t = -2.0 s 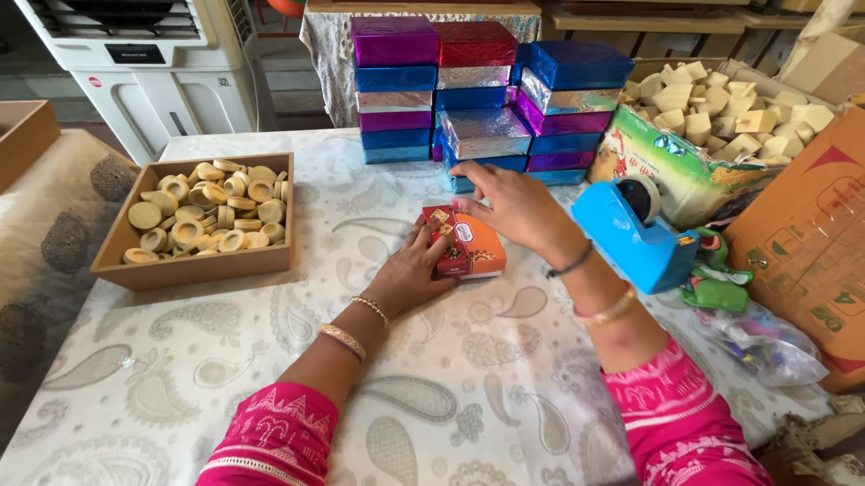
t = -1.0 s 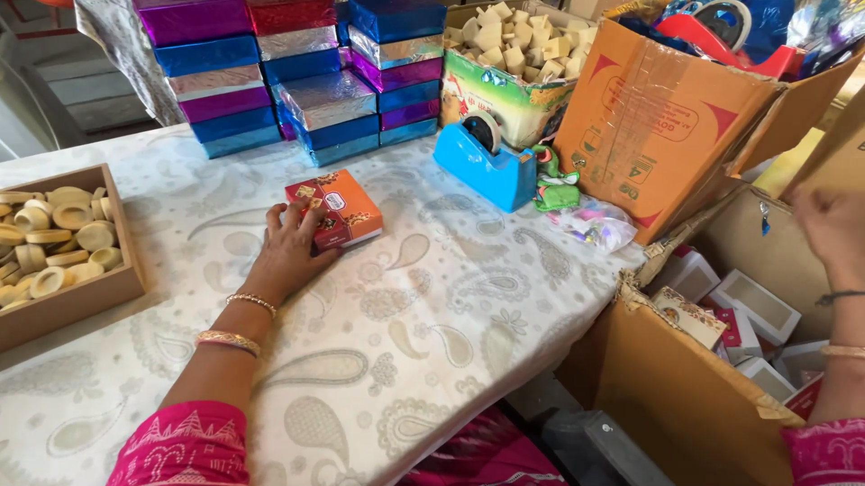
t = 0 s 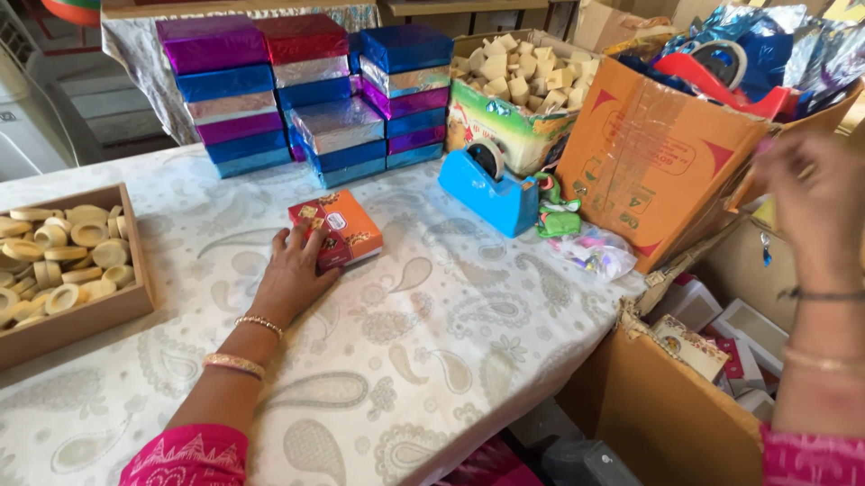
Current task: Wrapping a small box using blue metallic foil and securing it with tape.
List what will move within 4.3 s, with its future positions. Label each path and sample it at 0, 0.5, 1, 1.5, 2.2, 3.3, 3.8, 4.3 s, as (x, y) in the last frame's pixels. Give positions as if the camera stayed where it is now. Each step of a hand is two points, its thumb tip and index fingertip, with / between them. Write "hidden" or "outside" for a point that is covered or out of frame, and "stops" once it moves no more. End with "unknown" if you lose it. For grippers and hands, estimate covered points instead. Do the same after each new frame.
blue and silver foil sheet: hidden hidden hidden hidden (673, 50) (661, 16) (608, 27) (593, 11)
red tape dispenser: (723, 85) (723, 85) (753, 74) outside outside outside outside (753, 20)
left hand: (337, 274)/(323, 229) (349, 263)/(331, 222) (554, 111)/(550, 91) (661, 53)/(673, 27) (652, 21)/(664, 15) (618, 34)/(629, 11) (534, 25)/(543, 12) (490, 30)/(496, 14)
right hand: (770, 156)/(766, 169) (756, 84)/(773, 80) (734, 117)/(765, 87) (743, 65)/(794, 26) (763, 20)/(807, 7) (740, 36)/(781, 14) (732, 42)/(779, 15) (709, 67)/(752, 34)

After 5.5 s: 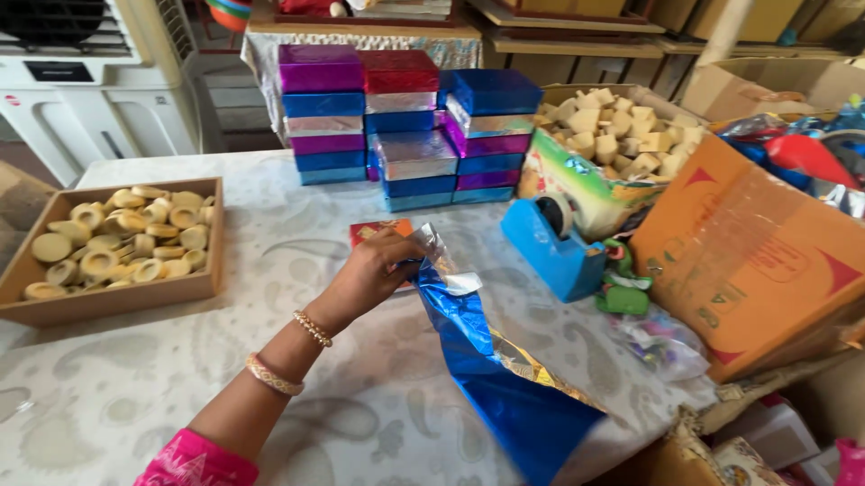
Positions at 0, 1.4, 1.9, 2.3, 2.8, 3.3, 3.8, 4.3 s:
blue and silver foil sheet: (493, 364) (461, 386) (442, 370) (460, 382) (448, 332) (448, 311) (457, 339) (420, 352)
left hand: (417, 269)/(420, 258) (373, 291)/(371, 276) (363, 290)/(361, 275) (369, 294)/(367, 279) (353, 294)/(343, 284) (344, 244)/(337, 238) (418, 275)/(416, 255) (382, 275)/(382, 244)

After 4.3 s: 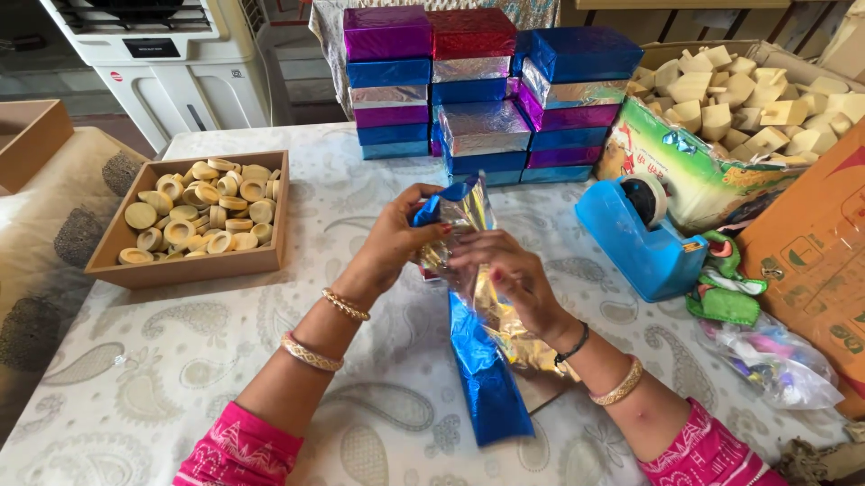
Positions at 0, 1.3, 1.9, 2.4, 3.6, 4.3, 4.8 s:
small orange and red cardboard box: hidden hidden hidden (434, 205) (446, 234) (430, 270) (443, 287)
blue and silver foil sheet: (487, 313) (457, 315) (458, 313) (461, 317) (453, 315) stops
left hand: (448, 230)/(449, 197) (476, 258)/(471, 228) (475, 265)/(455, 227) (477, 267)/(454, 225) (383, 209)/(411, 204) (390, 220)/(372, 204) (398, 229)/(397, 206)
right hand: (488, 276)/(454, 258) (507, 233)/(518, 212) (502, 250)/(497, 228) (495, 239)/(490, 223) (479, 259)/(478, 220) (458, 296)/(454, 272) (496, 247)/(496, 226)

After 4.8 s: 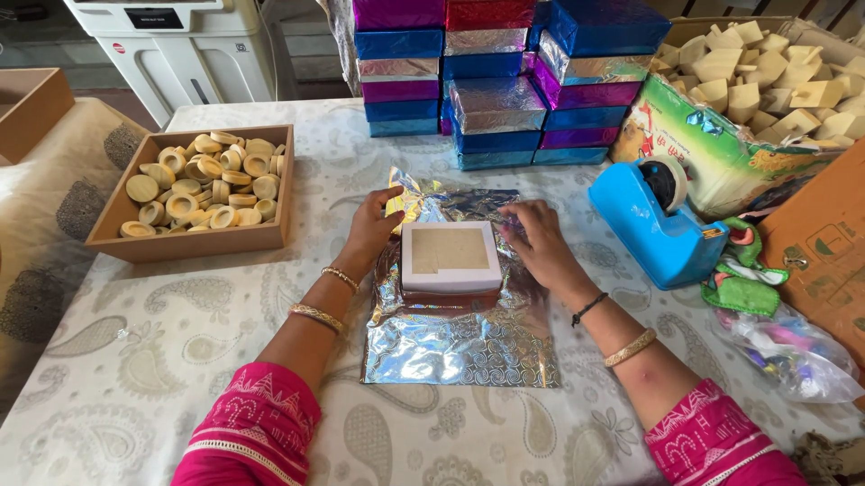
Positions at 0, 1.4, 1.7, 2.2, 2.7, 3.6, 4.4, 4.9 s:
blue and silver foil sheet: (458, 305) (462, 309) (461, 313) (460, 306) (465, 277) (467, 271) (460, 274) (456, 271)
left hand: (404, 215)/(403, 191) (384, 221)/(387, 220) (374, 205)/(382, 204) (435, 311)/(459, 258) (450, 264)/(458, 245) (447, 259)/(455, 246) (437, 248)/(441, 237) (378, 229)/(389, 192)
right hand: (505, 235)/(506, 213) (514, 235)/(522, 179) (504, 268)/(499, 251) (500, 294)/(498, 270) (496, 264)/(494, 245) (532, 244)/(535, 235) (480, 271)/(463, 240) (481, 267)/(462, 240)

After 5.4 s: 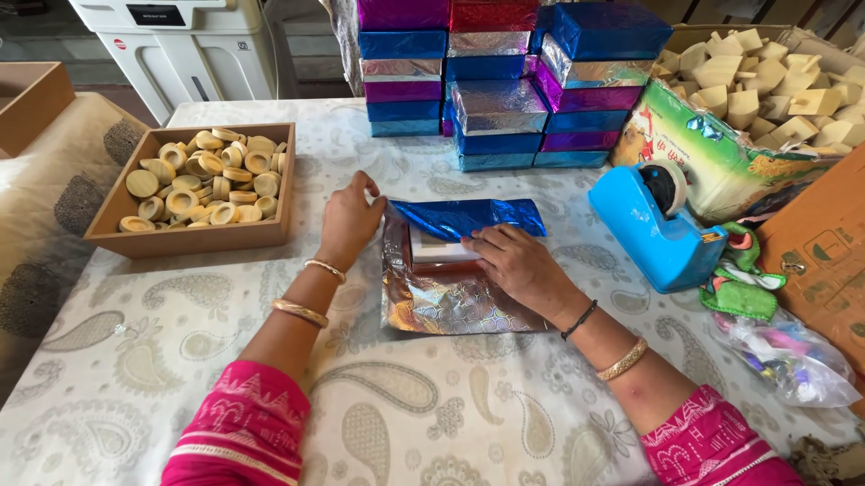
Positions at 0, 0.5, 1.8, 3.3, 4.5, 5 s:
blue and silver foil sheet: (457, 270) (460, 268) (462, 271) (462, 264) (459, 236) (455, 238)
left hand: (382, 197)/(374, 192) (424, 225)/(388, 189) (451, 255)/(461, 239) (451, 257)/(468, 233) (467, 266)/(462, 217) (422, 231)/(438, 215)
right hand: (486, 267)/(464, 240) (484, 264)/(465, 242) (485, 265)/(471, 248) (500, 307)/(466, 286) (479, 222)/(487, 215) (475, 225)/(481, 215)

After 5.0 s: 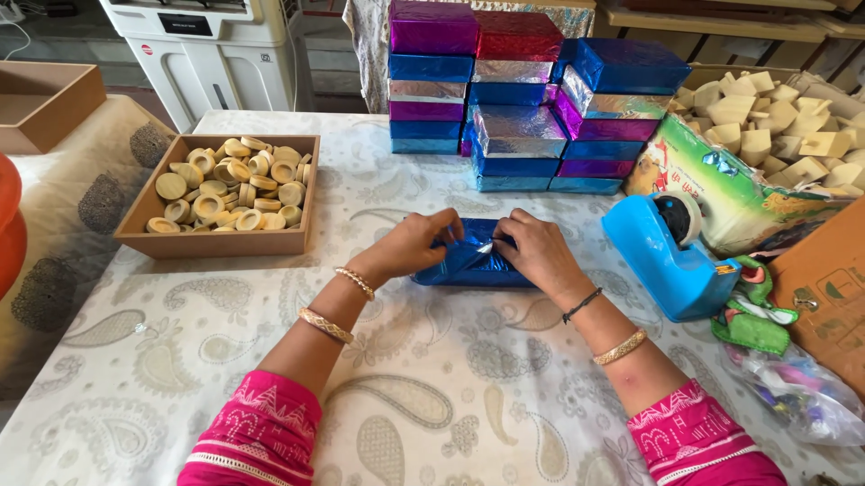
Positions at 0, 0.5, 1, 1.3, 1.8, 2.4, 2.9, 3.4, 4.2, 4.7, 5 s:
left hand: (442, 248)/(458, 233) (420, 235)/(420, 219) (413, 271)/(422, 236) (397, 262)/(404, 243) (470, 265)/(481, 257) (472, 267)/(475, 257) (474, 265)/(479, 249) (473, 265)/(480, 248) (472, 261)/(477, 229) (468, 252)/(476, 233) (468, 251)/(476, 240)
right hand: (493, 245)/(499, 236) (491, 245)/(501, 239) (489, 246)/(499, 238) (489, 247)/(500, 240) (491, 245)/(500, 239) (504, 238)/(510, 230) (538, 252)/(538, 230) (549, 244)/(550, 232) (491, 252)/(491, 233) (492, 253)/(495, 233) (492, 252)/(504, 239)

